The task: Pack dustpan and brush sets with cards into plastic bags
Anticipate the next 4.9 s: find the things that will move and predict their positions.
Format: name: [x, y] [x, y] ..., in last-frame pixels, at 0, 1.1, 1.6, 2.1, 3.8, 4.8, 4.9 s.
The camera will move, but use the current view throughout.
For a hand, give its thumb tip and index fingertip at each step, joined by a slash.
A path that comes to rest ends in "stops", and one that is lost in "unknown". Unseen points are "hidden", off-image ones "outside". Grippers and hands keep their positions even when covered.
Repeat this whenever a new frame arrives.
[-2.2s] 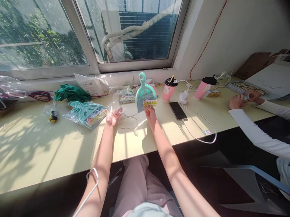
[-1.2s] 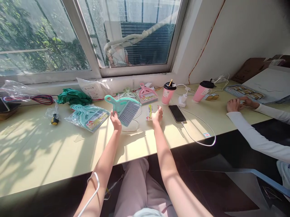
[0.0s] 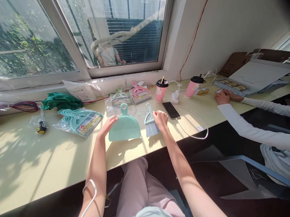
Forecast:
mint green dustpan: [125, 127] [129, 122] [129, 121] [128, 120] [118, 112] stops
mint green hand brush: [151, 122] [130, 120] [129, 119] [127, 119] [117, 111] stops
colorful printed card: [143, 114] [143, 114] [143, 114] [143, 114] [112, 118] [118, 117] [118, 117]
left hand: [118, 117]/[117, 118] [126, 117]/[126, 118] [126, 120]/[127, 114] [125, 120]/[125, 115] [122, 119]/[121, 115] [124, 120]/[122, 114] [124, 120]/[121, 114]
right hand: [154, 112]/[153, 117] [135, 112]/[135, 113] [128, 114]/[129, 112] [130, 111]/[130, 110] [123, 115]/[126, 117] [126, 115]/[129, 116] [126, 115]/[132, 113]

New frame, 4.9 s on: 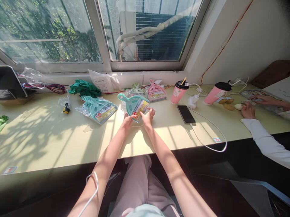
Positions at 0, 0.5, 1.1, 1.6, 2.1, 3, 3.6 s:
mint green dustpan: [135, 106] [137, 106] [147, 106] [144, 112] [144, 112] [143, 106] [143, 104]
mint green hand brush: [134, 105] [135, 104] [146, 105] [142, 112] [142, 111] [142, 105] [142, 102]
colorful printed card: [141, 109] [143, 110] [153, 109] [149, 112] [148, 112] [147, 109] [147, 108]
clear plastic bag: [124, 108] [124, 108] [127, 108] [128, 107] [128, 105] [128, 92] [131, 81]
left hand: [137, 115]/[135, 108] [137, 113]/[137, 107] [125, 111]/[126, 114] [125, 107]/[127, 106] [125, 108]/[127, 108] [128, 103]/[132, 103] [120, 94]/[129, 90]
right hand: [140, 110]/[146, 109] [141, 110]/[142, 107] [150, 109]/[152, 108] [147, 113]/[150, 112] [147, 114]/[149, 112] [146, 109]/[149, 108] [145, 107]/[146, 105]

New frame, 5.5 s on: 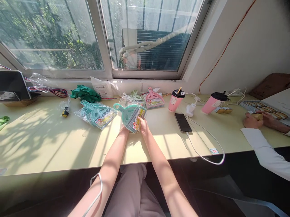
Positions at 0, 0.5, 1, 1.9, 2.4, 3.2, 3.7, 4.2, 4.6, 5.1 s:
mint green dustpan: [132, 117] [142, 112] [141, 113] [142, 108] [140, 107] [139, 110] [136, 109] [131, 111] [131, 114] [133, 115]
mint green hand brush: [130, 116] [141, 110] [140, 111] [141, 107] [139, 106] [138, 109] [135, 107] [130, 109] [131, 112] [133, 113]
colorful printed card: [139, 119] [146, 116] [145, 119] [146, 113] [144, 111] [142, 115] [139, 113] [132, 114] [133, 118] [134, 120]
clear plastic bag: hidden [141, 110] [140, 113] [141, 110] [140, 108] [139, 111] [136, 109] [131, 111] [131, 114] [133, 116]
right hand: [137, 115]/[138, 115] [147, 113]/[147, 114] [146, 115]/[146, 116] [143, 114]/[147, 111] [141, 116]/[145, 112] [144, 115]/[145, 113] unknown

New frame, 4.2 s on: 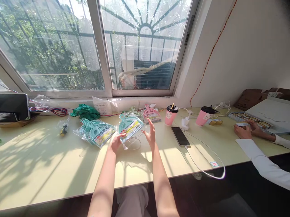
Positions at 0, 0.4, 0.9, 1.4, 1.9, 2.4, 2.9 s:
mint green dustpan: [130, 127] [132, 130] [133, 131] [137, 129] [137, 125] [128, 126] [103, 132]
mint green hand brush: [130, 125] [131, 128] [133, 129] [137, 128] [137, 123] [127, 125] [101, 131]
colorful printed card: [132, 130] [133, 134] [134, 135] [139, 134] [137, 131] [128, 132] [108, 137]
clear plastic bag: [130, 127] [132, 130] [133, 132] [137, 130] [137, 126] [128, 127] [103, 132]
left hand: [127, 135]/[128, 132] [129, 138]/[129, 134] [131, 139]/[130, 134] [134, 139]/[134, 133] [130, 129]/[130, 130] unknown
right hand: [142, 129]/[144, 121] [140, 132]/[143, 132] [143, 131]/[144, 128] [147, 129]/[146, 127] [146, 130]/[146, 129] [139, 131]/[138, 128] [134, 132]/[133, 131]

